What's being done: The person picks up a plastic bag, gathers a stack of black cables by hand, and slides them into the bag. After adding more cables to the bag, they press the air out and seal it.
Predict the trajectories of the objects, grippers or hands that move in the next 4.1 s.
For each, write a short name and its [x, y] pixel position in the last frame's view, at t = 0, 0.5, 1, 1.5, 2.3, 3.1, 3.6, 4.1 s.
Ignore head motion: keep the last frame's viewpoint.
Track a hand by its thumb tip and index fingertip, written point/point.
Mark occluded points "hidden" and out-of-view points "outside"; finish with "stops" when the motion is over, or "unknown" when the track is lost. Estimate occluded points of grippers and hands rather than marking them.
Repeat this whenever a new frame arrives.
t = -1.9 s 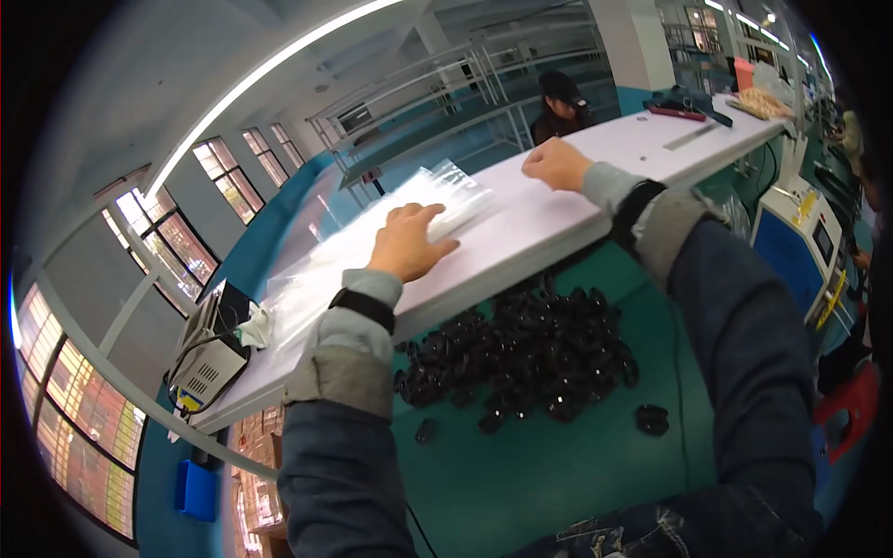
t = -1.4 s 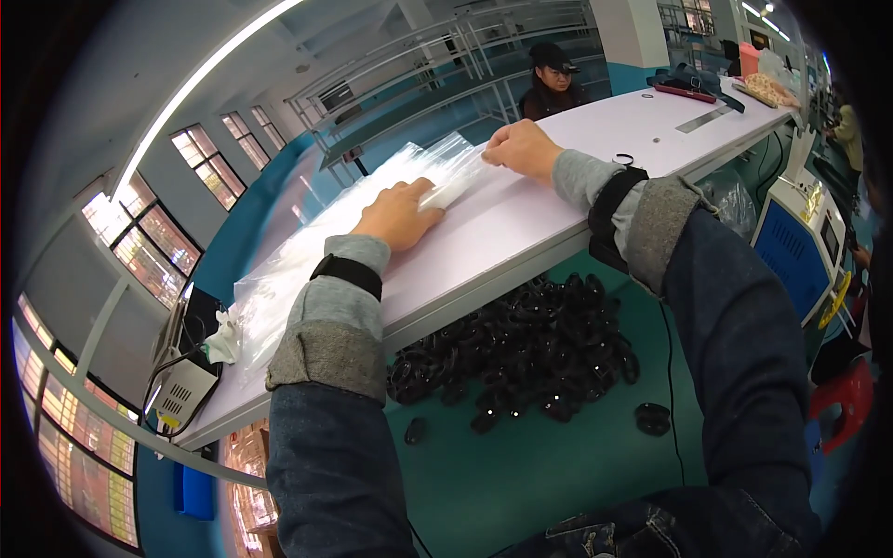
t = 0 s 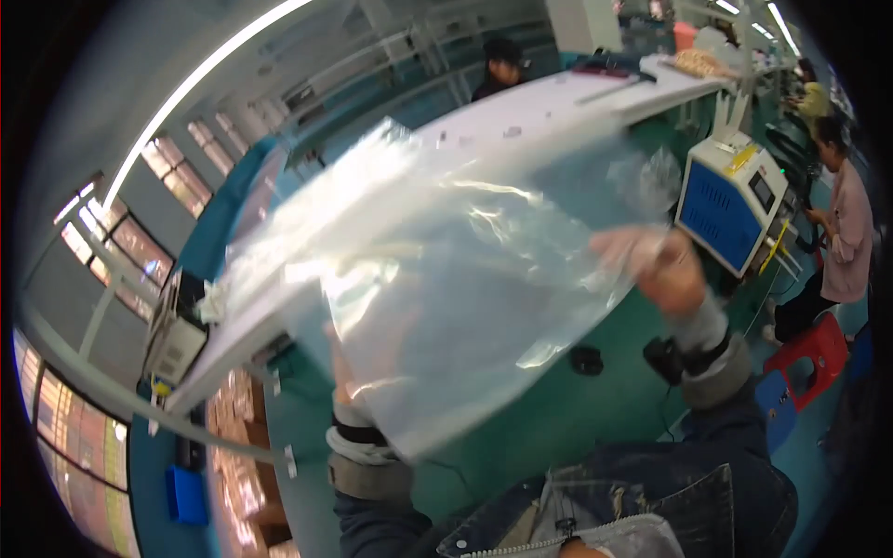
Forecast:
clear plastic zip bag: [453, 300] [529, 454] [528, 452] [545, 423] [555, 416] [555, 433] [551, 438] [547, 432]
left hand: [320, 320]/[383, 277] [520, 471]/[488, 456] [496, 463]/[491, 455] [552, 424]/[553, 428] [586, 414]/[583, 417] [589, 420]/[588, 428] [594, 435]/[590, 442] [599, 428]/[587, 439]
right hand: [636, 269]/[634, 278] [557, 417]/[553, 420] [552, 412]/[549, 421] [567, 442]/[566, 424] [588, 432]/[584, 433] [593, 426]/[592, 437] [596, 436]/[598, 434] [593, 429]/[594, 429]

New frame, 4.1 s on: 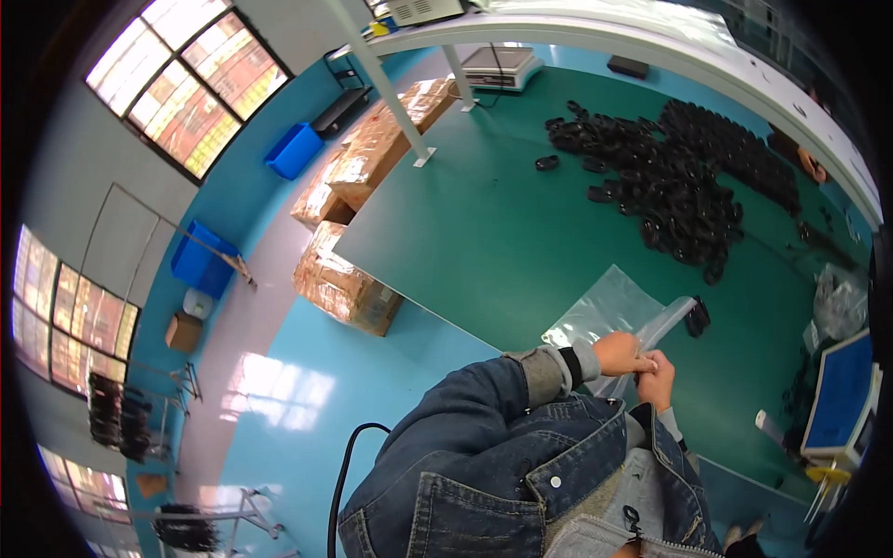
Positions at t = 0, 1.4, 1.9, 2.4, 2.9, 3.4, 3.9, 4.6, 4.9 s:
clear plastic zip bag: [614, 318] [648, 317] [630, 297] [621, 292] [634, 301] [619, 288] [606, 298] [556, 280] [536, 282]
left hand: [645, 362]/[627, 360] [608, 329]/[602, 330] [604, 354]/[590, 353] [554, 303]/[544, 291] [577, 325]/[580, 315] [557, 302]/[556, 303] [537, 345]/[535, 331] [522, 288]/[509, 276] [493, 246]/[485, 240]
right hand: [638, 360]/[637, 363] [646, 339]/[638, 348] [644, 317]/[654, 312] [643, 339]/[642, 338] [654, 338]/[665, 332] [644, 337]/[649, 341] [638, 349]/[638, 351] [612, 303]/[610, 301] [595, 286]/[594, 288]

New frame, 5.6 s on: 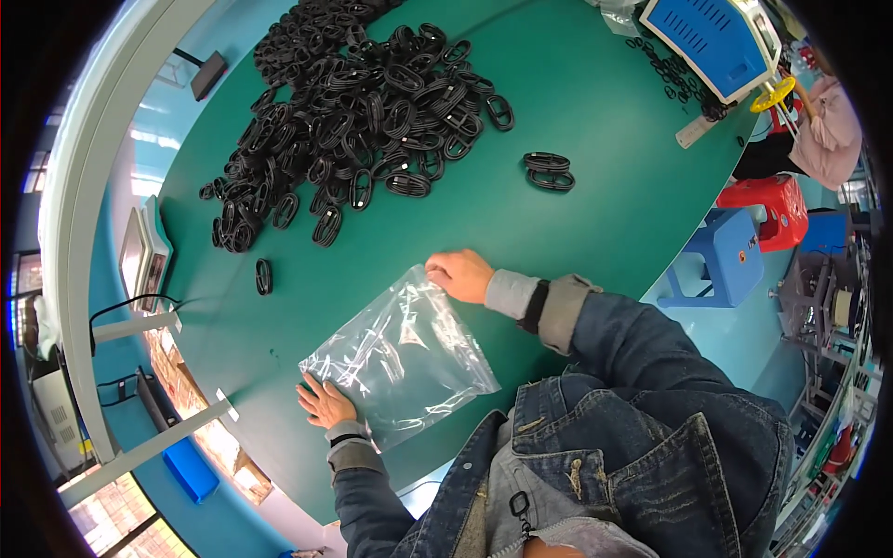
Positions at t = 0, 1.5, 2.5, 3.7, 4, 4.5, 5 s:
clear plastic zip bag: [399, 357] [360, 366] stops
stack of coiled black cables: [548, 172] [468, 239] [466, 238] [459, 230] stops
left hand: [327, 386]/[304, 376] [443, 246]/[434, 234] [450, 246]/[433, 226] [446, 241]/[426, 222] [447, 242]/[427, 222] [449, 240]/[427, 220] [443, 241]/[418, 225]
right hand: [434, 274]/[432, 269] [477, 231]/[462, 213] [480, 224]/[472, 215] [453, 204]/[450, 190] [436, 182]/[431, 174] [462, 204]/[451, 193] [447, 214]/[434, 206]

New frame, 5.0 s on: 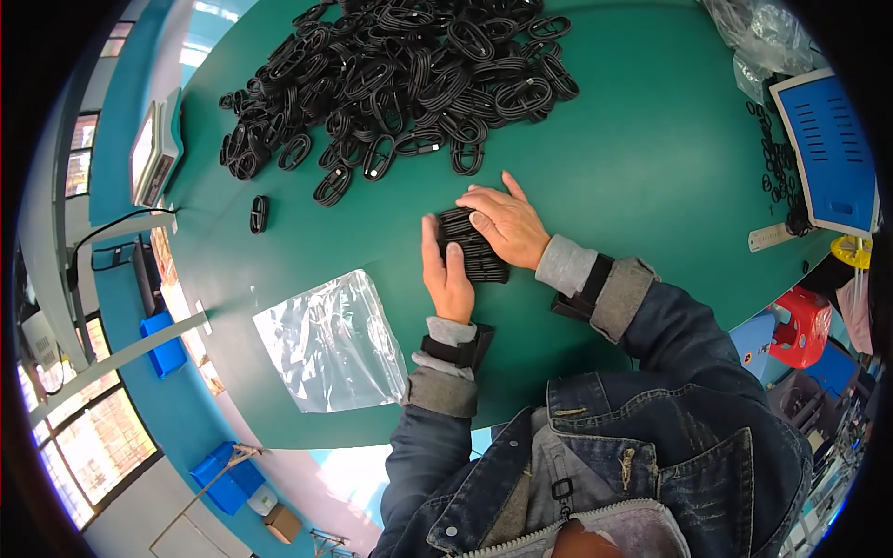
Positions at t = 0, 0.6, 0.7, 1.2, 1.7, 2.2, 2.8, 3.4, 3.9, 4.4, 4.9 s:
clear plastic zip bag: [332, 343] [332, 343] [332, 343] [332, 343] [330, 351] [336, 356] [341, 375] [349, 364] [358, 346] [347, 347] [342, 343]
stack of coiled black cables: [473, 246] [471, 246] [471, 247] [473, 243] [472, 264] [412, 372] [369, 358] [325, 341] [323, 328] [312, 320] [305, 322]
left hand: [455, 248]/[434, 218] [455, 241]/[438, 209] [453, 239]/[436, 209] [461, 237]/[436, 206] [397, 354]/[366, 352] [394, 366]/[391, 364] [428, 387]/[424, 384] [426, 401]/[401, 403] [434, 407]/[414, 401] [437, 409]/[428, 411] [434, 406]/[427, 408]
right hand: [471, 218]/[460, 202] [488, 282]/[466, 202] [489, 281]/[464, 203] [488, 273]/[459, 207] [492, 288]/[468, 232] [440, 388]/[396, 328] [393, 359]/[344, 338] [343, 354]/[309, 315] [318, 346]/[311, 310] [318, 336]/[304, 299] [312, 352]/[303, 297]

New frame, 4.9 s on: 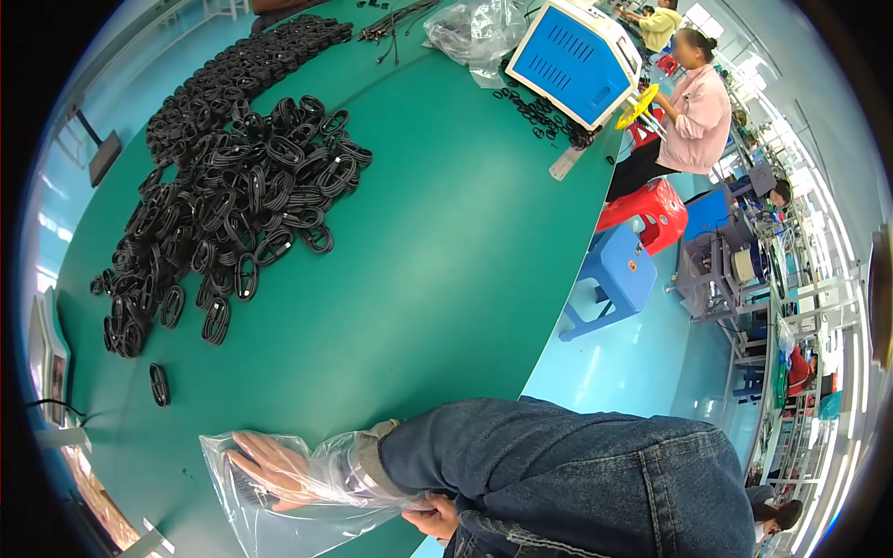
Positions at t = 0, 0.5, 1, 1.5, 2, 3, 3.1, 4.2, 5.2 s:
clear plastic zip bag: [300, 491] [303, 484] [308, 482] [298, 483] [293, 490] [289, 494] [288, 495] [303, 489] [275, 476]
stack of coiled black cables: [251, 477] [252, 464] [248, 475] [242, 481] [235, 485] [225, 492] stops
left hand: [425, 494]/[420, 503] [424, 492]/[420, 501] [440, 484]/[430, 491] [430, 480]/[421, 489] [431, 483]/[424, 493] [424, 488]/[419, 496] [423, 488]/[418, 496] [421, 509]/[413, 515] [292, 312]/[285, 310]
right hand: [276, 509]/[236, 449] [292, 514]/[242, 452] [309, 483]/[275, 460] [308, 491]/[278, 481] [295, 499]/[258, 488] [272, 479]/[237, 461] [275, 478]/[240, 462] [380, 396]/[361, 388] [328, 308]/[311, 302]

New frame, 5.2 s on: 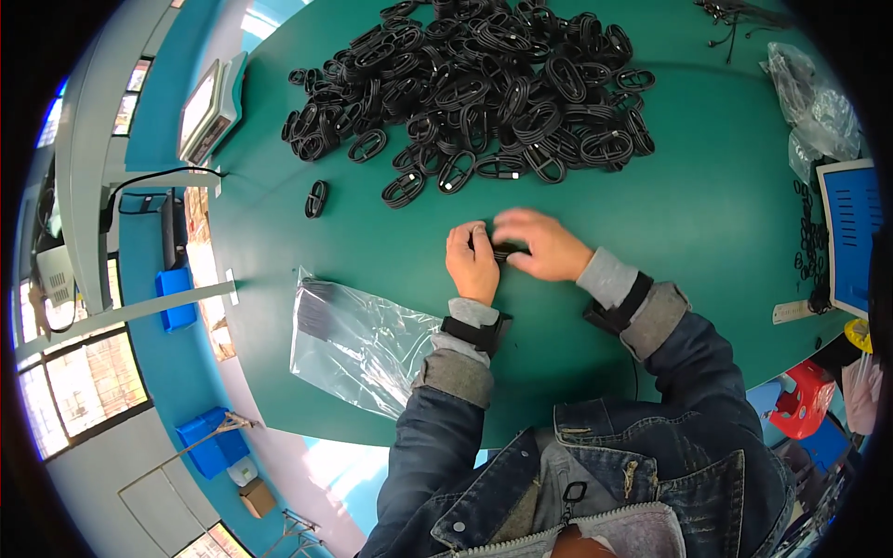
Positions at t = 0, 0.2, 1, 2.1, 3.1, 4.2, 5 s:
right hand: [512, 252]/[502, 236] [494, 187]/[480, 167] [545, 198]/[547, 180] [510, 222]/[519, 199] [522, 178]/[526, 161] [542, 195]/[540, 177] [515, 271]/[508, 190]

